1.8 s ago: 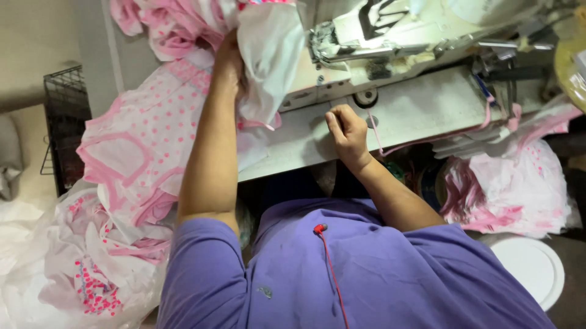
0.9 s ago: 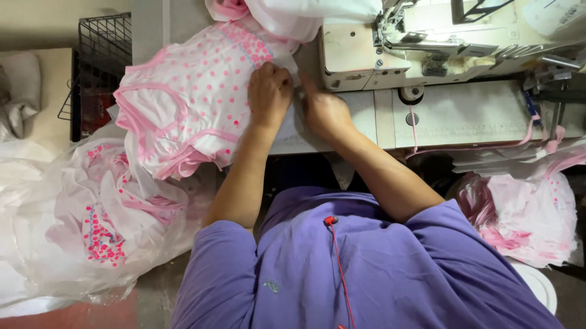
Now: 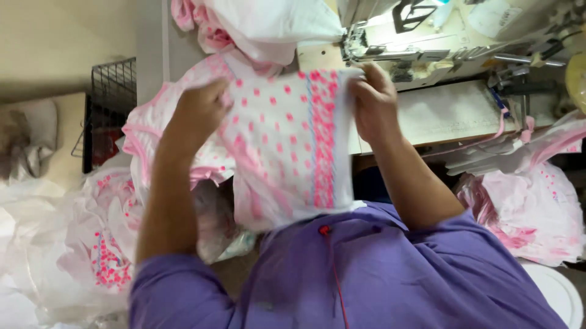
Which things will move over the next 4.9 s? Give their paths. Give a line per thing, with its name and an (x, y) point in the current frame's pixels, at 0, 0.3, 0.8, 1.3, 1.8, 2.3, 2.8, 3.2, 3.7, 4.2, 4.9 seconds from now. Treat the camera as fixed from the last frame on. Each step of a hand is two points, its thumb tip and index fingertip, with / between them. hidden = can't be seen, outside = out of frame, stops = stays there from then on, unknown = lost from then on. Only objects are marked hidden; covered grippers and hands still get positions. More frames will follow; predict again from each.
white and pink floral baby dress: (288, 146) (320, 119) (336, 116) (312, 108) (350, 95) (339, 82) (321, 87) (332, 83) (333, 84) (334, 86) (327, 81)
left hand: (228, 110)/(231, 103) (334, 67)/(341, 43) (333, 67)/(353, 57) (357, 90)/(354, 58) (344, 80)/(343, 58) (323, 34)/(328, 5) (310, 167)/(309, 157) (307, 132)/(312, 129) (304, 128)/(328, 109) (299, 138)/(314, 124) (293, 129)/(310, 116)
right hand: (352, 93)/(349, 85) (349, 72)/(353, 59) (361, 79)/(354, 90) (354, 99)/(348, 104) (356, 91)/(352, 96) (356, 90)/(359, 102) (357, 92)/(353, 98) (357, 90)/(354, 98) (359, 89)/(355, 93) (371, 97)/(366, 96) (354, 102)/(353, 107)

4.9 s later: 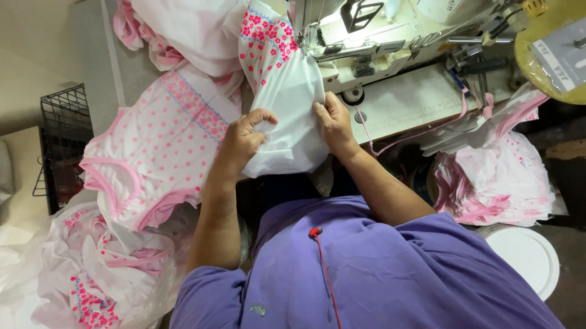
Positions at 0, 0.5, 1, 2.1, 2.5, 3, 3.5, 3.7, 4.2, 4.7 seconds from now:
white and pink floral baby dress: (282, 91) (282, 90) (290, 94) (284, 78) (286, 56) (271, 37) (249, 34) (235, 32) (218, 35) (218, 35)
white and pink floral baby dress: (160, 146) (160, 146) (160, 146) (160, 146) (160, 146) (160, 146) (160, 146) (160, 146) (152, 144) (206, 175)
left hand: (260, 141)/(275, 125) (259, 141)/(279, 116) (289, 71)/(289, 43) (261, 141)/(269, 114) (272, 82)/(278, 67) (314, 91)/(318, 72) (269, 111)/(271, 111) (216, 65)/(220, 47) (235, 145)/(234, 145) (179, 232)/(181, 223)
right hand: (319, 103)/(318, 108) (322, 101)/(319, 108) (318, 100)/(324, 113) (319, 98)/(318, 104) (318, 92)/(315, 99) (317, 87)/(315, 99) (331, 101)/(327, 108) (326, 105)/(323, 109) (265, 136)/(252, 120) (283, 158)/(291, 164)

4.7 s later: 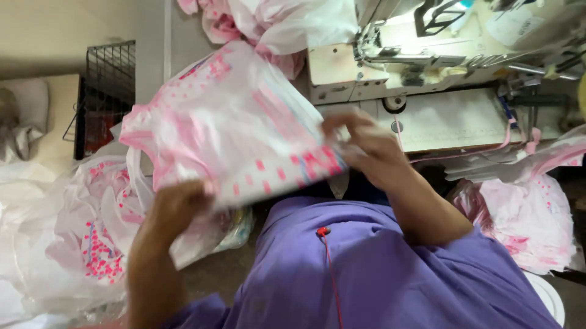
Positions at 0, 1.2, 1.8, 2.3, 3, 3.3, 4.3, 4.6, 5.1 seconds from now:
white and pink floral baby dress: (261, 151) (340, 128) (321, 108) (350, 92) (341, 72) (339, 77) (346, 68) (350, 56) (331, 37)
left hand: (207, 202)/(209, 193) (357, 66)/(366, 66) (375, 83)/(367, 58) (355, 64)/(354, 29) (331, 139)/(334, 125) (317, 142)/(324, 134) (319, 71)/(333, 59) (342, 52)/(342, 33) (367, 88)/(377, 70)
right hand: (336, 150)/(341, 158) (363, 94)/(359, 101) (371, 97)/(366, 102) (365, 97)/(367, 108) (366, 95)/(361, 103) (367, 92)/(363, 101) (369, 95)/(365, 103) (369, 94)/(369, 106) (370, 91)/(373, 109)

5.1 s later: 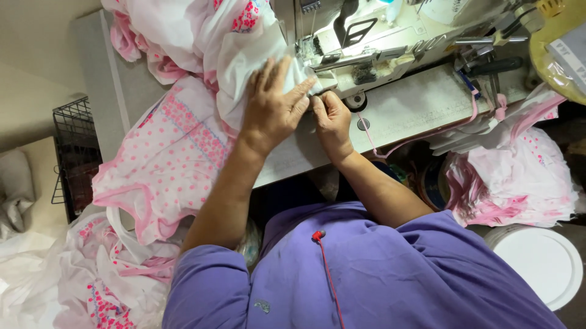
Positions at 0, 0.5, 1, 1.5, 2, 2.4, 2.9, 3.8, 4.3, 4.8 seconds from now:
white and pink floral baby dress: (249, 64) (240, 59) (213, 29) stops
white and pink floral baby dress: (165, 157) (165, 157) (153, 161) (154, 159) (158, 167) (148, 161) (132, 168) (129, 171) (132, 178) (266, 217)
left hand: (309, 98)/(314, 78) (233, 84)/(231, 74) (220, 167)/(204, 157) (142, 167)/(127, 157) (255, 196)/(266, 189) (168, 168)/(167, 167) (168, 175)/(167, 174) (162, 163)/(159, 158) (189, 193)/(167, 181) (184, 198)/(191, 194)
right hand: (316, 98)/(323, 115) (323, 115)/(321, 121) (285, 135)/(285, 136) (269, 150)/(269, 151) (272, 149)/(271, 151) (272, 149)/(271, 152) (270, 151)/(269, 153) (272, 147)/(272, 150) (183, 175)/(181, 171) (333, 152)/(338, 152)

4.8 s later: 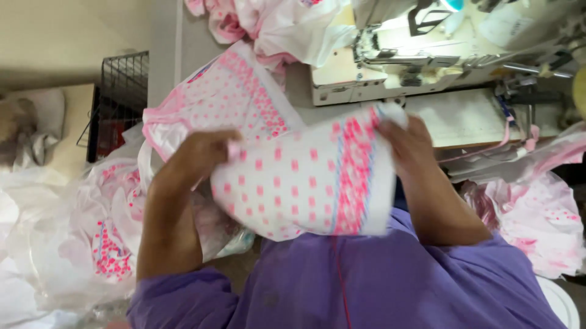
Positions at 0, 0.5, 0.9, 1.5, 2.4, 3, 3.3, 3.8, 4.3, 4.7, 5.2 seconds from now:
white and pink floral baby dress: (307, 178) (323, 130) (331, 129) (311, 114) (341, 98) (337, 100) (339, 105) (334, 92) (337, 87) (333, 74) (334, 47)
left hand: (234, 148)/(238, 148) (347, 67)/(350, 53) (344, 62)/(359, 59) (368, 87)/(365, 57) (349, 45)/(345, 15) (312, 155)/(324, 149) (316, 163)/(330, 155) (308, 146)/(323, 137) (303, 106)/(322, 87) (296, 76)/(314, 56) (345, 61)/(347, 46)
right hand: (380, 135)/(384, 135) (362, 90)/(370, 83) (369, 85)/(366, 97) (363, 100)/(358, 105) (362, 95)/(365, 105) (369, 112)/(381, 101) (376, 109)/(375, 105) (365, 109)/(360, 116) (366, 97)/(363, 103) (365, 93)/(363, 101) (365, 88)/(371, 105)

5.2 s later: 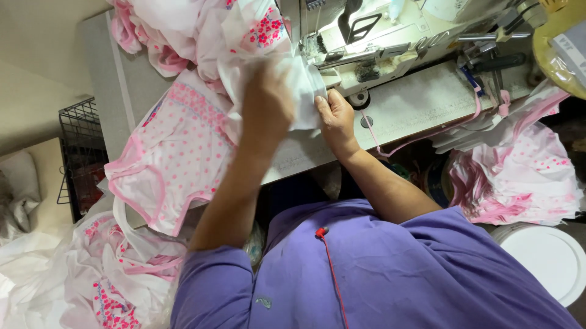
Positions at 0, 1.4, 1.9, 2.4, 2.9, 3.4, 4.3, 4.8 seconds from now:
white and pink floral baby dress: (270, 69) (203, 32) stops
white and pink floral baby dress: (172, 151) (165, 154) (159, 168) (200, 248) (273, 169) (291, 159) (285, 138) (287, 127)
left hand: (287, 81)/(285, 64) (245, 125)/(237, 125) (239, 161)/(239, 154) (180, 284)/(191, 281) (284, 96)/(289, 71) (293, 75)/(306, 75) (305, 117)/(297, 96) (254, 138)/(263, 122)
right hand: (318, 97)/(329, 113) (317, 126)/(316, 130) (249, 157)/(229, 146) (336, 222)/(336, 217) (302, 95)/(298, 77) (321, 94)/(315, 105) (316, 102)/(314, 109) (316, 105)/(315, 113)

